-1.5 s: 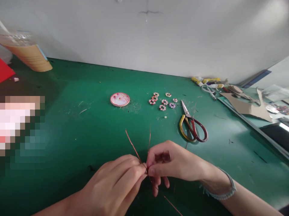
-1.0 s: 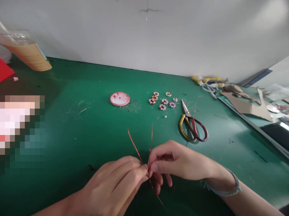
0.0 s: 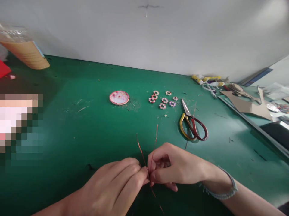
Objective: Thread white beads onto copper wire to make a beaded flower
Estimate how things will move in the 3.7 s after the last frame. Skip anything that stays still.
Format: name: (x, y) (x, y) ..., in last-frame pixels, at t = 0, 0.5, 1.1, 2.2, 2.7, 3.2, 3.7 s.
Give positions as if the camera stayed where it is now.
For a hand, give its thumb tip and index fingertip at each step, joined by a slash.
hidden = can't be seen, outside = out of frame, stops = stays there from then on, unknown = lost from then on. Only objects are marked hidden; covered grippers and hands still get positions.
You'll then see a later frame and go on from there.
copper wire with beaded flower: (149, 175) (146, 174) (146, 171) (146, 176) (150, 184) (150, 181) (147, 175)
left hand: (138, 183)/(145, 174) (138, 179)/(144, 172) (147, 167)/(140, 193) (141, 178)/(145, 177) (145, 185)/(146, 180) (139, 184)/(142, 184) (154, 169)/(142, 190)
right hand: (153, 181)/(153, 184) (151, 177)/(152, 181) (154, 176)/(165, 180) (152, 192)/(151, 190) (155, 187)/(157, 194) (157, 187)/(158, 201) (156, 179)/(151, 193)

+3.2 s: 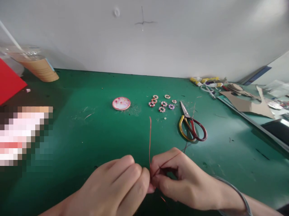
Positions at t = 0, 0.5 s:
left hand: (141, 180)/(144, 182) (153, 168)/(144, 187)
right hand: (157, 184)/(158, 195) (156, 177)/(152, 189)

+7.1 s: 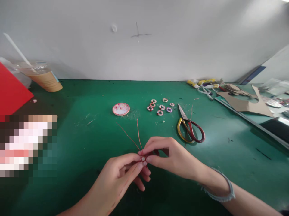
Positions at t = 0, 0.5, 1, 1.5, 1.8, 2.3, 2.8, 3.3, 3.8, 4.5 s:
copper wire with beaded flower: (143, 159) (142, 160) (143, 160) (143, 162) (144, 162) (141, 159) (140, 155) (139, 156) (141, 152) (142, 156)
left hand: (147, 162)/(151, 169) (145, 161)/(147, 167) (145, 158)/(142, 160) (146, 161)/(142, 165) (143, 161)/(141, 167) (142, 158)/(140, 163) (141, 158)/(140, 162) (141, 157)/(138, 161) (139, 152)/(141, 158) (140, 156)/(143, 162)
right hand: (144, 159)/(138, 157) (146, 159)/(139, 161) (145, 159)/(143, 161) (147, 161)/(141, 163) (146, 161)/(142, 162) (141, 158)/(141, 161) (140, 154)/(143, 159) (137, 156)/(140, 158) (142, 152)/(142, 157) (145, 154)/(142, 161)

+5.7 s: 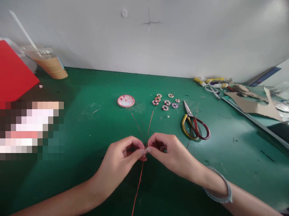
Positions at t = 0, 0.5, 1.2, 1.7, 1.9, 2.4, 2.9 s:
copper wire with beaded flower: (146, 150) (147, 147) (147, 151) (145, 148) (144, 148) (147, 164) (145, 170)
left hand: (147, 148)/(145, 153) (147, 146)/(147, 148) (150, 151)/(147, 151) (148, 147)/(145, 152) (146, 146)/(144, 150) (151, 161)/(144, 165) (150, 172)/(144, 176)
right hand: (149, 149)/(150, 153) (148, 146)/(148, 147) (146, 149)/(148, 151) (148, 149)/(148, 155) (151, 149)/(150, 155) (160, 157)/(164, 148) (137, 153)/(142, 154)

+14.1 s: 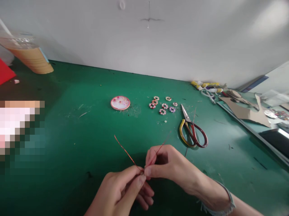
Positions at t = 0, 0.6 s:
right hand: (142, 178)/(150, 172) (148, 177)/(149, 170)

